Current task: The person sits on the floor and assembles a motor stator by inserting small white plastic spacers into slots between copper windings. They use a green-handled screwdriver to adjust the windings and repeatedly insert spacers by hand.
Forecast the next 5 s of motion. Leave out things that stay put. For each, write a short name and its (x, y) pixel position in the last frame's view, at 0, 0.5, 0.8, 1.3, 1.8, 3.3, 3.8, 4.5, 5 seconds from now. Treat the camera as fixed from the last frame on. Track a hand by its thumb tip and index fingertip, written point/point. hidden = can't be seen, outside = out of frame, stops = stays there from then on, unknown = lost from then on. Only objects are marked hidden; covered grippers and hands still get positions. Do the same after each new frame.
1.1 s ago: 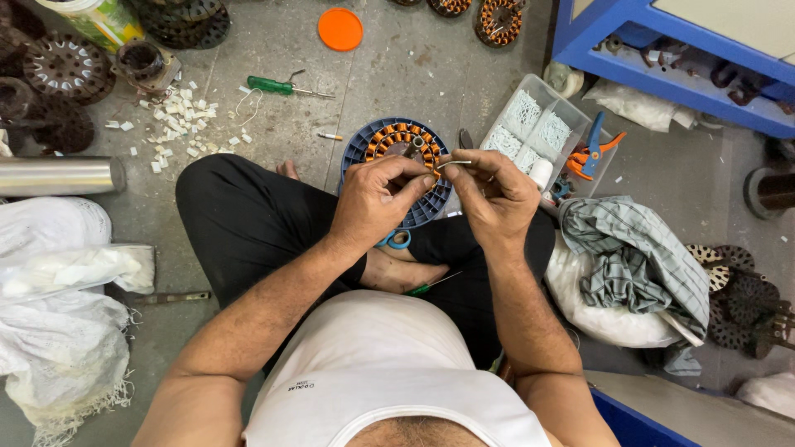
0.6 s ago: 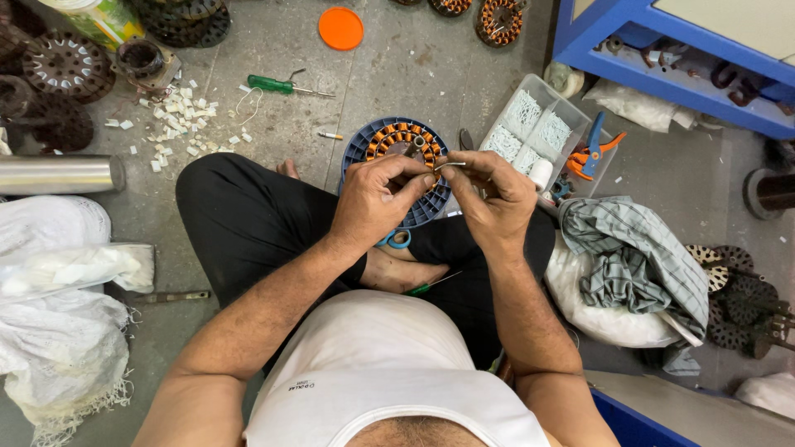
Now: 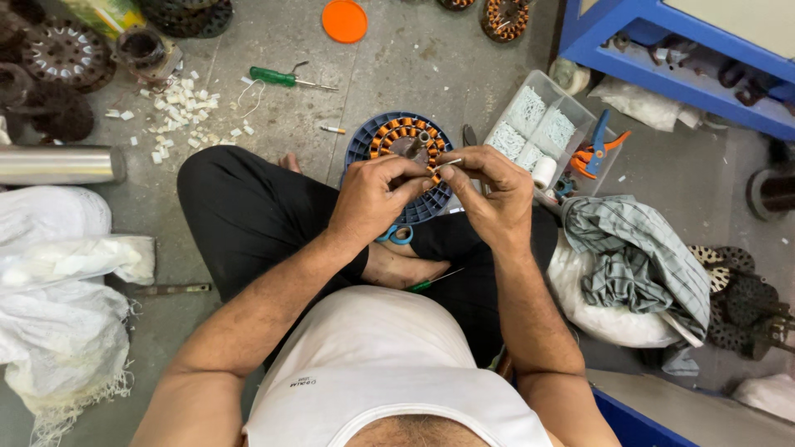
thin white wire sleeve: (451, 163) (437, 170) (432, 172) hidden hidden (421, 178) stops
left hand: (431, 182)/(429, 171) (427, 185)/(423, 172) (420, 187)/(423, 158) (434, 172)/(430, 164) (433, 171)/(429, 163) (416, 124)/(415, 124) (424, 163)/(418, 153) stops
right hand: (443, 171)/(445, 160) (433, 175)/(435, 164) (429, 179)/(434, 168) (421, 187)/(429, 172) (414, 193)/(422, 176) (419, 189)/(425, 175) (423, 190)/(431, 181) (419, 191)/(427, 182) (421, 188)/(432, 176)

